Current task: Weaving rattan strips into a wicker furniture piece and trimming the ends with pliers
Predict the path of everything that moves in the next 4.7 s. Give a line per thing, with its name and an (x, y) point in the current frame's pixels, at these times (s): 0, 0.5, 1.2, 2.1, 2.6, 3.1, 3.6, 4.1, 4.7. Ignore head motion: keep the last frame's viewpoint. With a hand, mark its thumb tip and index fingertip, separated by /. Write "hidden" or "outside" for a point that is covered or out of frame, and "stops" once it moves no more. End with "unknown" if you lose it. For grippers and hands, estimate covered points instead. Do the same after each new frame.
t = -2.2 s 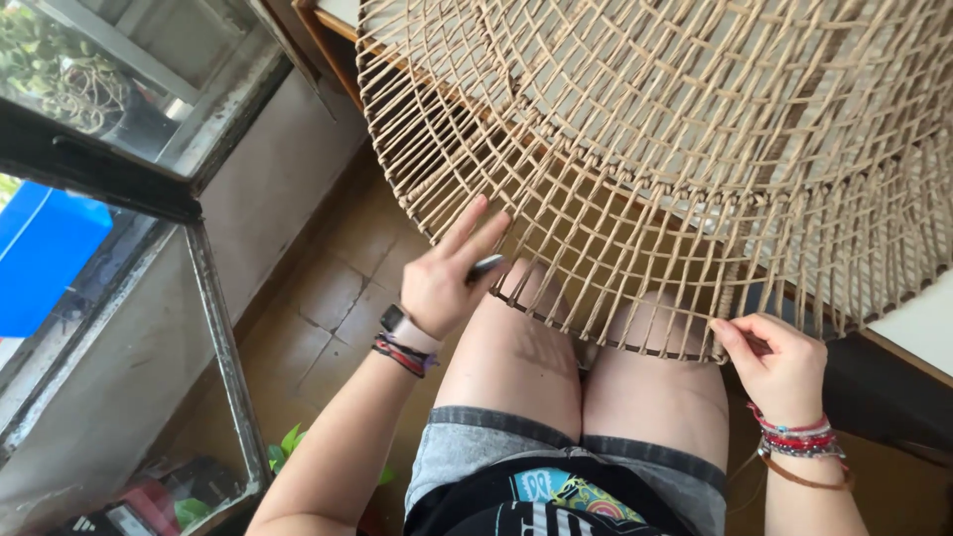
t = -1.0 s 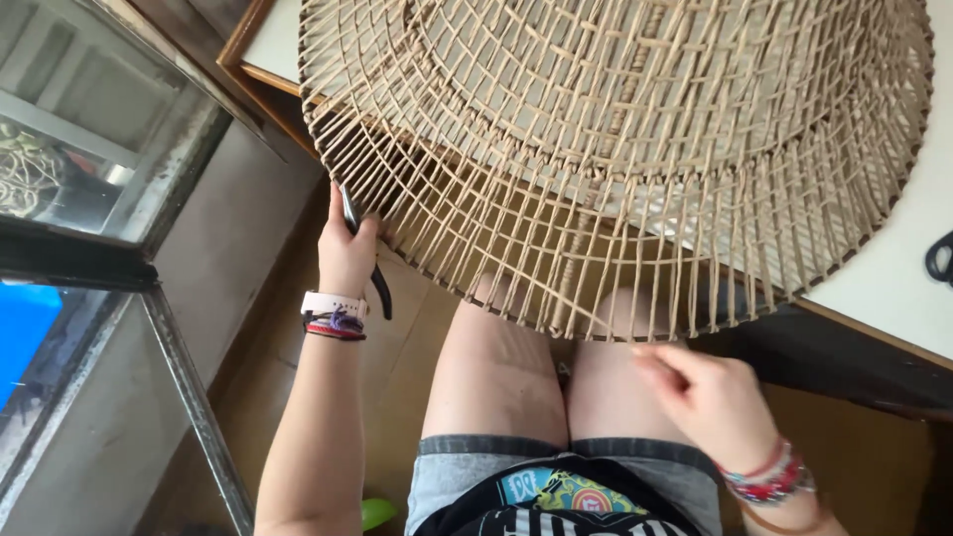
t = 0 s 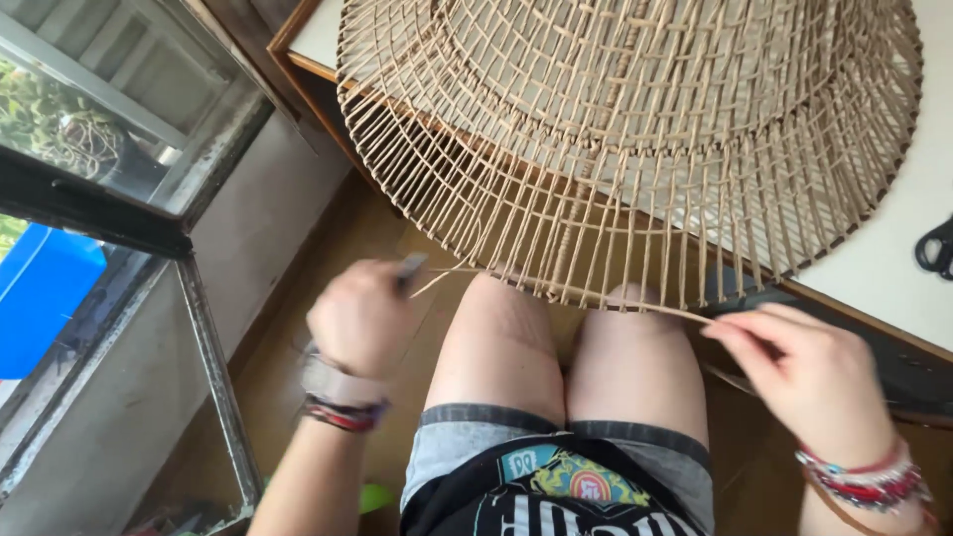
yellow and black needle-nose pliers: (399, 280) (372, 268) (447, 303) (397, 274) (389, 287) (487, 329) (466, 301) (538, 341) (531, 307)
long thin rattan strip: (596, 296) (582, 283) (564, 290) (552, 274) (535, 283) (527, 316) (396, 291) (469, 233) (493, 246)
left hand: (420, 265)/(402, 280) (387, 259)/(372, 272) (456, 292)/(475, 281) (413, 268)/(406, 265) (408, 279)/(397, 280) (513, 331)/(520, 308) (470, 250)/(485, 251) (471, 226)/(465, 239) (477, 240)/(479, 239)
right hand: (719, 334)/(715, 331) (706, 334)/(710, 326) (663, 328)/(657, 322) (660, 312)/(666, 303) (647, 304)/(655, 303) (544, 316)/(543, 320) (471, 350)/(464, 322) (544, 388)/(518, 376) (537, 356)/(511, 338)

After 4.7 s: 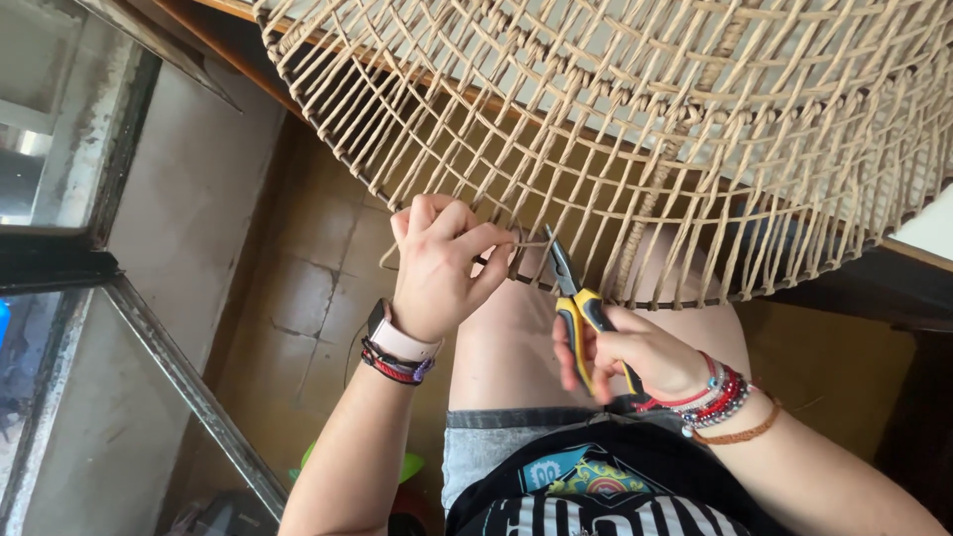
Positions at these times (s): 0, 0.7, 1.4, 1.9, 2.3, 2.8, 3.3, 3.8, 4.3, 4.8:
large woven wicker shade: (633, 97) (633, 97) (633, 97) (633, 97) (633, 97) (633, 97) (633, 97) (633, 97) (633, 97) (581, 43)
yellow and black needle-nose pliers: (581, 310) (628, 333) (730, 372) (648, 316) (772, 374) (694, 304) (772, 330) (762, 308) (733, 305) (695, 327)
long thin rattan strip: (527, 244) (573, 259) (548, 274) (517, 267) (735, 317) (660, 267) (742, 277) (722, 264) (717, 263) (645, 263)
left hand: (509, 244)/(511, 240) (554, 260)/(550, 264) (662, 328)/(653, 323) (615, 269)/(587, 277) (716, 328)/(695, 292) (668, 281)/(627, 277) (728, 278)/(706, 278) (705, 269)/(670, 280) (702, 272)/(665, 283) (589, 326)/(541, 309)
right hand: (600, 373)/(562, 350) (649, 385)/(606, 362) (734, 414)/(724, 430) (662, 354)/(656, 346) (783, 414)/(766, 417) (717, 346)/(684, 345) (790, 372)/(748, 364) (783, 351)/(765, 359) (761, 347)/(720, 347) (697, 362)/(671, 356)

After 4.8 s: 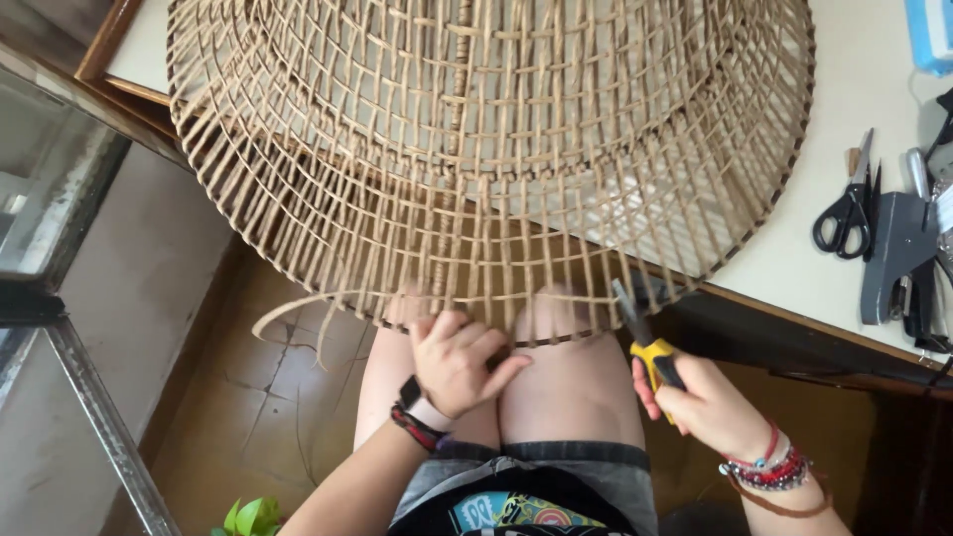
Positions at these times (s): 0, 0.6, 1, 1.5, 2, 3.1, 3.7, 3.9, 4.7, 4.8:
large woven wicker shade: (491, 134) (570, 130) (581, 139) (581, 139) (581, 139) (581, 139) (581, 139) (581, 139) (590, 122) (586, 124)
yellow and black needle-nose pliers: (651, 354) (732, 350) (623, 374) (693, 352) (646, 361) (703, 344) (837, 316) (885, 333) (482, 345) (480, 347)
long thin rattan strip: (566, 298) (543, 301) (511, 313) (576, 314) (567, 300) (626, 285) (705, 275) (724, 289) (671, 279) (738, 283)
left hand: (530, 360)/(495, 351) (469, 305)/(457, 313) (515, 318)/(506, 323) (523, 327)/(489, 327) (563, 313)/(551, 323) (610, 306)/(600, 310) (613, 332)/(575, 330) (623, 338)/(600, 333) (523, 335)/(502, 327) (525, 335)/(502, 329)
right hand: (658, 389)/(634, 386) (750, 388)/(732, 386) (646, 409)/(612, 409) (712, 388)/(699, 397) (665, 394)/(632, 399) (732, 375)/(689, 383) (850, 353)/(823, 344) (887, 376)/(858, 341) (704, 286)/(729, 281) (842, 285)/(875, 300)

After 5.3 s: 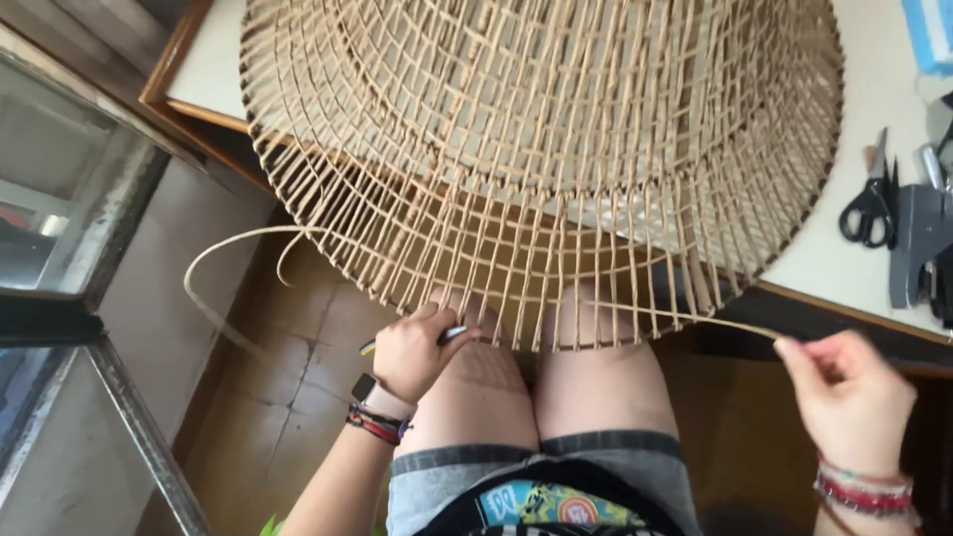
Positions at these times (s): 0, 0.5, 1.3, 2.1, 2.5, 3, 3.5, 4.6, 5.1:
long thin rattan strip: (700, 319) (704, 321) (582, 309) (630, 317) (662, 313) (600, 310) (584, 306) (648, 316) (608, 309)
left hand: (479, 333)/(446, 336) (490, 350)/(452, 329) stops
right hand: (784, 340)/(804, 358) (773, 351)/(796, 361) (580, 316)/(603, 325) (643, 332)/(659, 319) (688, 335)/(714, 325) (597, 323)/(607, 317) (587, 314)/(609, 320) (689, 332)/(706, 329) (614, 326)/(632, 311)

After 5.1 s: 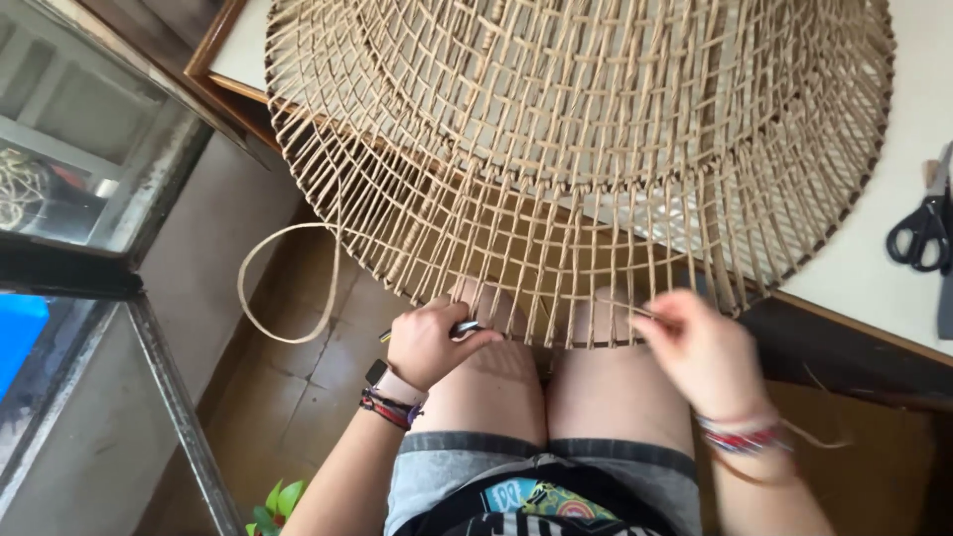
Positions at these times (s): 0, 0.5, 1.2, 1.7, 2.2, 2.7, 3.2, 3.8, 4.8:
large woven wicker shade: (581, 144) (580, 147) (591, 143) (596, 140) (589, 136) (563, 143) (558, 152) (586, 156) (569, 142)
yellow and black needle-nose pliers: (451, 329) (452, 329) (453, 330) (450, 331) (444, 342) (375, 306) (387, 314) (503, 358) (376, 303)
long thin rattan strip: (628, 307) (601, 302) (651, 300) (599, 303) (615, 300) (617, 303) (618, 299) (617, 290) (594, 307)
left hand: (500, 339)/(460, 329) (499, 338)/(457, 331) (499, 338)/(459, 330) (500, 340)/(461, 332) (474, 334)/(462, 310) (369, 269)/(373, 227) (370, 265)/(382, 236) (527, 354)/(520, 342) (419, 279)/(400, 249)
right hand: (634, 324)/(654, 310) (597, 311)/(619, 321) (676, 334)/(698, 315) (606, 318)/(629, 325) (637, 315)/(653, 316) (640, 300)/(678, 328) (643, 297)/(685, 325) (635, 285)/(663, 316) (610, 314)/(610, 326)

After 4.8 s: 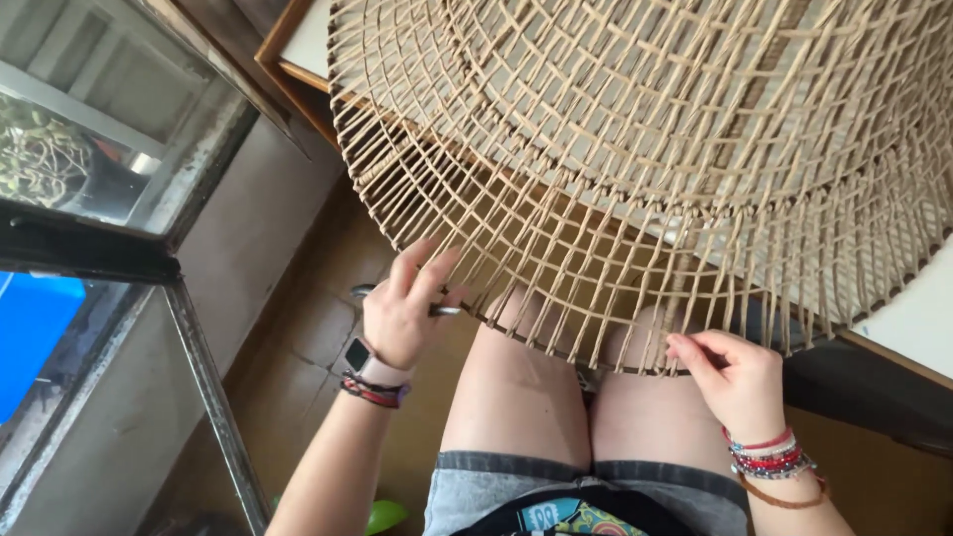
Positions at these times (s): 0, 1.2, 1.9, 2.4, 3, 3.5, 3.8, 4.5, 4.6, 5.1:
large woven wicker shade: (655, 152) (686, 174) stops
yellow and black needle-nose pliers: (424, 307) (542, 431) (403, 356) (427, 340) (594, 437) (507, 377) (583, 414) (611, 413) (630, 390) (591, 372)
long thin rattan strip: (655, 331) (677, 454) (618, 363) (650, 299) (633, 416) (623, 362) (617, 399) (490, 291) (524, 308) (541, 304)
left hand: (470, 284)/(455, 252) (518, 417)/(548, 353) (442, 338)/(419, 354) (462, 333)/(458, 314) (631, 442)/(645, 413) (519, 369)/(535, 354) (588, 419)/(616, 397) (464, 296)/(473, 285) (507, 306)/(506, 300) (523, 313)/(528, 308)
right hand: (674, 340)/(672, 353) (709, 461)/(707, 457) (816, 424)/(801, 414) (802, 423)/(796, 411) (656, 428)/(659, 418) (709, 396)/(703, 385) (627, 400)/(631, 398) (622, 466)/(594, 455) (638, 447)/(614, 427) (601, 425)/(570, 399)

